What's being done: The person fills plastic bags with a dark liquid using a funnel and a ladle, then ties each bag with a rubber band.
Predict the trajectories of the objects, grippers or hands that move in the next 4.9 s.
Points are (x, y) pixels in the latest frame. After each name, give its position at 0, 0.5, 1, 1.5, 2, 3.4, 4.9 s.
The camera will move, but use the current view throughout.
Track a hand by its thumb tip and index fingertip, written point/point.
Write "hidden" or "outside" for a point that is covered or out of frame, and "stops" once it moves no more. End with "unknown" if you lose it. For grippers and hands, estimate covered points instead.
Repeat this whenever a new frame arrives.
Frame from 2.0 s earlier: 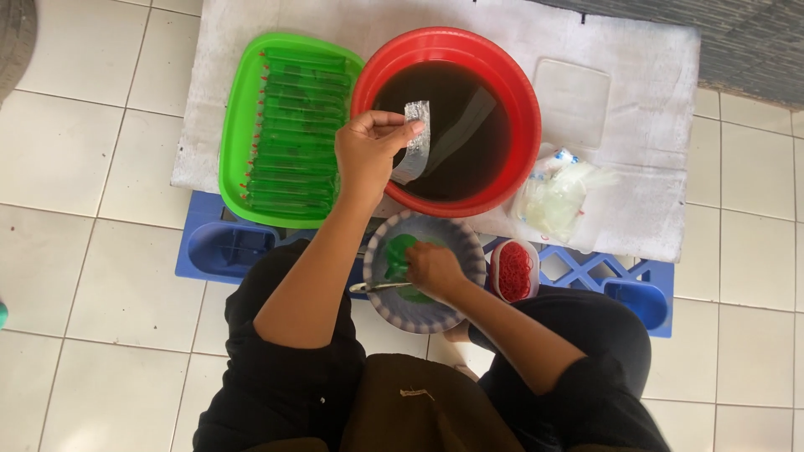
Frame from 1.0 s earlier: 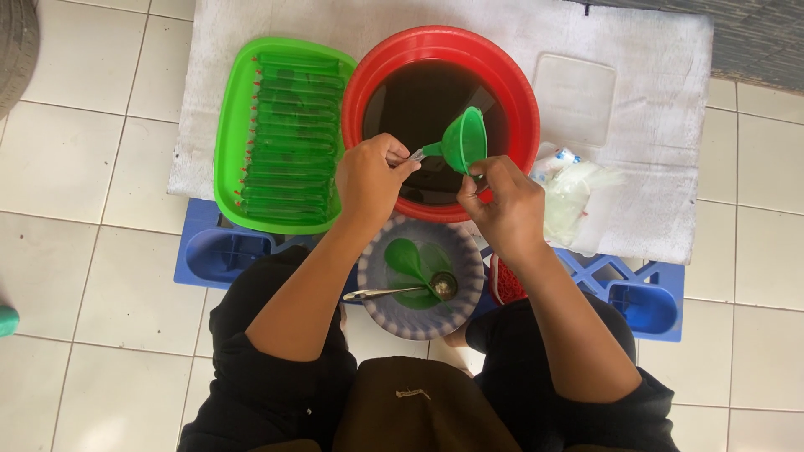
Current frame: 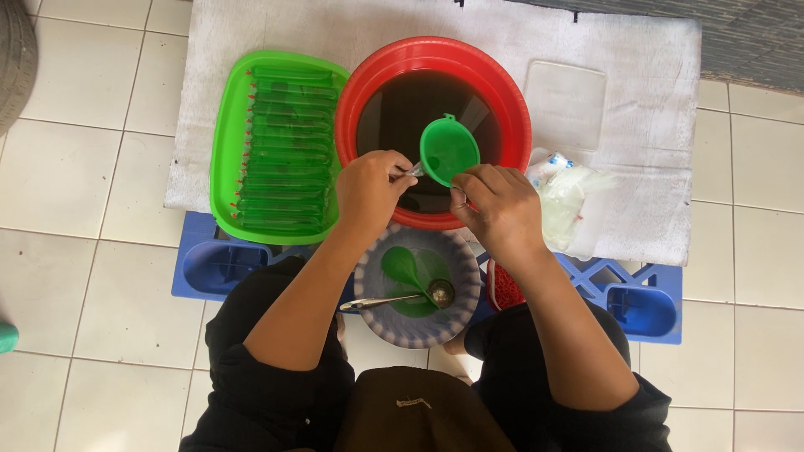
narrow clear plastic bag: (412, 172) (412, 199) (422, 187) (415, 206) (417, 189) (423, 196) (410, 184)
green plastic funnel: (448, 152) (455, 149) (476, 153) (458, 150) (470, 153) (466, 154) (424, 128)
left hand: (410, 179)/(409, 169) (433, 188)/(433, 176) (437, 180)/(436, 157) (435, 184)/(437, 180) (429, 167)/(432, 165) (437, 182)/(439, 162) (421, 160)/(418, 149)
right hand: (462, 184)/(455, 185) (477, 174)/(475, 170) (498, 159)/(502, 163) (479, 172)/(482, 166) (493, 158)/(497, 163) (486, 164)/(491, 166) (417, 263)/(423, 265)

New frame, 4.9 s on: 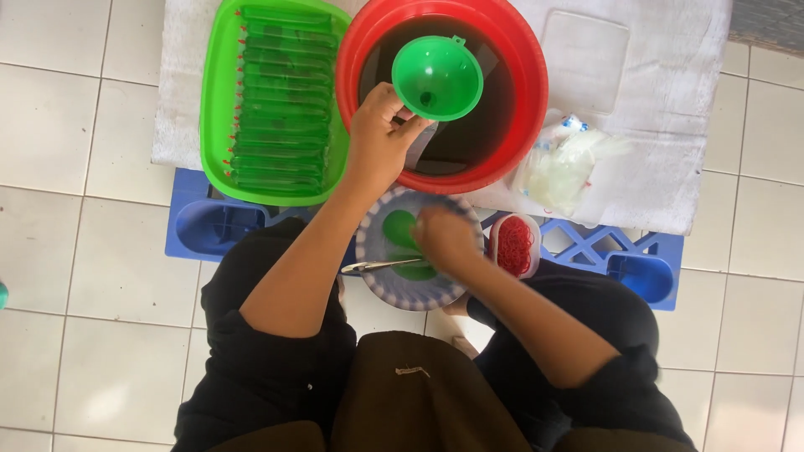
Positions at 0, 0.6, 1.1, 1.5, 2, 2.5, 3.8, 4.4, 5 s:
narrow clear plastic bag: (420, 143) (404, 131) (387, 117) (373, 105) (355, 89) hidden hidden hidden hidden
green plastic funnel: (437, 79) (421, 57) (413, 51) (402, 51) (393, 47) (405, 62) (405, 61) (401, 51) (384, 37)
green plastic ladle: (402, 231) (402, 229) (446, 149) (426, 152) (408, 145) (486, 45) (484, 92) (416, 154) (437, 88)
left hand: (433, 116)/(430, 104) (416, 100)/(416, 84) (410, 84)/(402, 75) (400, 82)/(392, 76) (384, 76)/(378, 67) (402, 94)/(396, 84) (397, 84)/(400, 85) (386, 85)/(389, 75) (377, 69)/(375, 72)
right hand: (420, 228)/(426, 230) (430, 256)/(428, 247) (501, 177)/(487, 164) (449, 162)/(456, 162) (444, 153)/(443, 160) (537, 69)/(528, 80) (507, 116)/(518, 112) (450, 152)/(453, 167) (476, 100)/(475, 115)

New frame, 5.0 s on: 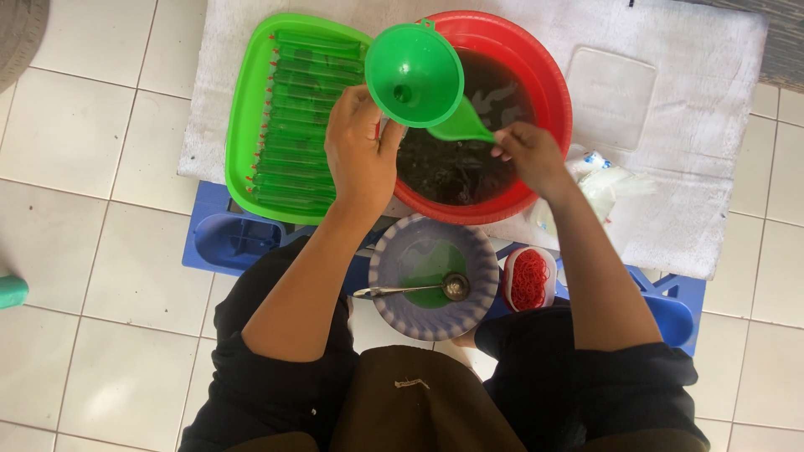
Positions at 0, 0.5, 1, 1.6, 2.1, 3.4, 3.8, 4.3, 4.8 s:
green plastic funnel: (413, 77) (443, 107) (450, 112) (446, 106) (433, 89) (443, 98) (461, 115) (460, 113) (451, 102)
green plastic ladle: (461, 123) (525, 67) (500, 83) (486, 80) (476, 150) (528, 76) (535, 79) (510, 84) (490, 78)
left hand: (404, 106)/(402, 109) (435, 139)/(432, 134) (444, 138)/(444, 130) (437, 134)/(439, 131) (424, 118)/(427, 120) (434, 131)/(440, 119) (450, 144)/(457, 133) (449, 138)/(452, 131) (441, 130)/(445, 119)
right hand: (498, 134)/(496, 148) (585, 97)/(574, 120) (569, 112)/(563, 126) (538, 110)/(547, 104) (497, 163)/(504, 161) (586, 100)/(578, 114) (607, 101)/(599, 122) (577, 112)/(570, 115) (552, 102)/(560, 95)

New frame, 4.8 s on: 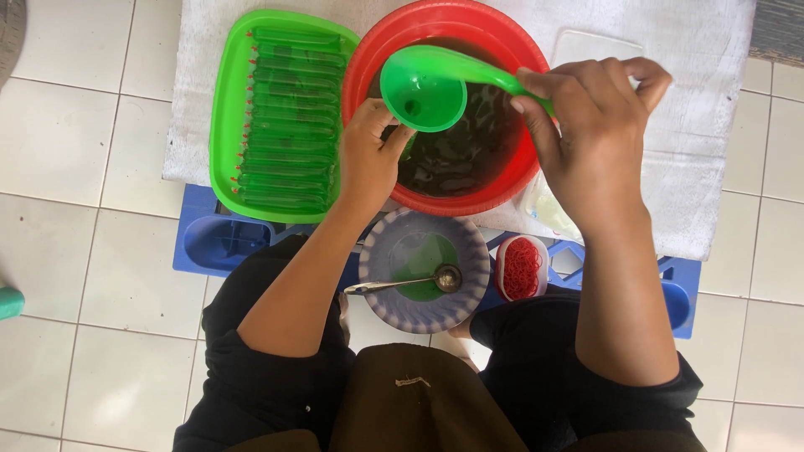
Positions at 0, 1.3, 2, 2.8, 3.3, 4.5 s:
narrow clear plastic bag: (407, 146) (376, 125) (419, 152) (414, 150) hidden hidden
green plastic funnel: (423, 93) (376, 55) (437, 95) (436, 94) (440, 97) (472, 116)
green plastic ladle: (452, 67) (441, 125) (514, 69) (516, 59) (476, 171) (408, 264)
left hand: (415, 123)/(419, 111) (377, 96)/(380, 97) (429, 128)/(435, 116) (426, 127)/(430, 116) (424, 120)/(426, 118) (445, 136)/(454, 115)
right hand: (517, 88)/(524, 81) (489, 133)/(485, 140) (582, 93)/(577, 104) (576, 90)/(568, 100) (508, 202)/(508, 189) (490, 145)/(488, 144)

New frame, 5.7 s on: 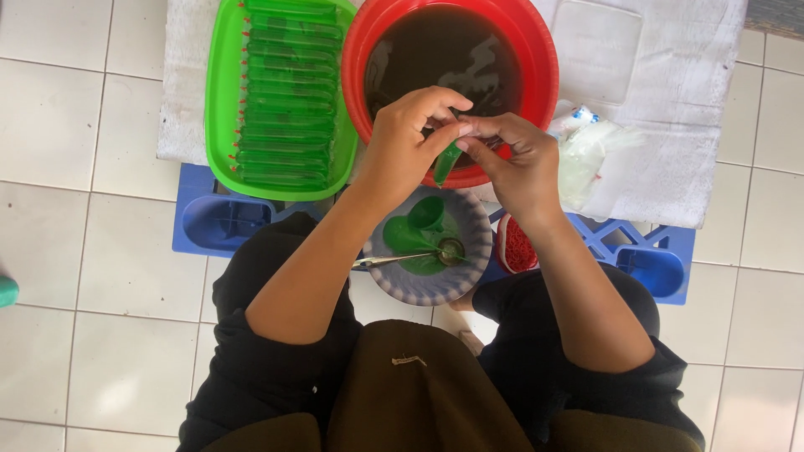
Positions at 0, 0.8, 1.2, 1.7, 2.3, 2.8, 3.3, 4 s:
narrow clear plastic bag: (447, 158) (474, 163) (465, 137) (452, 168) (437, 153) (447, 198) (438, 196) (445, 165)
left hand: (466, 125)/(469, 103) (493, 133)/(498, 132) (485, 107)/(490, 111) (448, 84)/(454, 97) (426, 69)/(438, 82) (463, 114)/(470, 131) (468, 126)/(474, 133) (441, 97)/(449, 110)
right hand: (451, 140)/(459, 126) (475, 126)/(484, 116) (433, 165)/(468, 133) (452, 162)/(449, 163) (436, 169)/(434, 168) (471, 113)/(460, 122) (474, 110)/(476, 113) (436, 197)/(444, 190)

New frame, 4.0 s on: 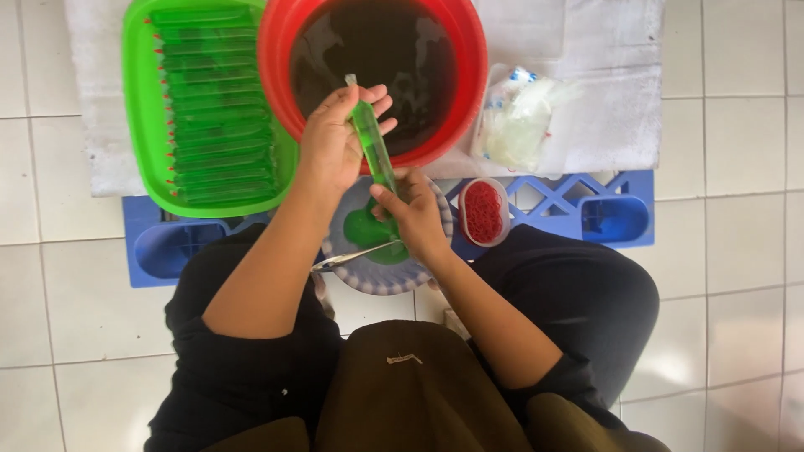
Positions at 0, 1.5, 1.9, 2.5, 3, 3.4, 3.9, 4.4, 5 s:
narrow clear plastic bag: (376, 153) (360, 203) (351, 183) (374, 187) (558, 13) (365, 88) (496, 327) (377, 70) (464, 21)
red rubber band: hidden (430, 136) (365, 137) (387, 126) (459, 165) hidden hidden hidden (397, 134)
left hand: (353, 84)/(365, 96) (399, 127)/(410, 122) (357, 110)/(366, 116) (391, 124)/(396, 143) (471, 148)/(491, 141) (378, 147)/(393, 146) (393, 201)/(396, 224) (377, 151)/(385, 165) (370, 149)/(378, 164)
right hand: (374, 187)/(383, 178) (433, 137)/(440, 129) (367, 129)/(368, 127) (389, 118)/(387, 135) (471, 173)/(457, 206) (414, 189)/(418, 190) (398, 147)/(409, 170) (403, 173)/(418, 186) (441, 120)/(439, 136)

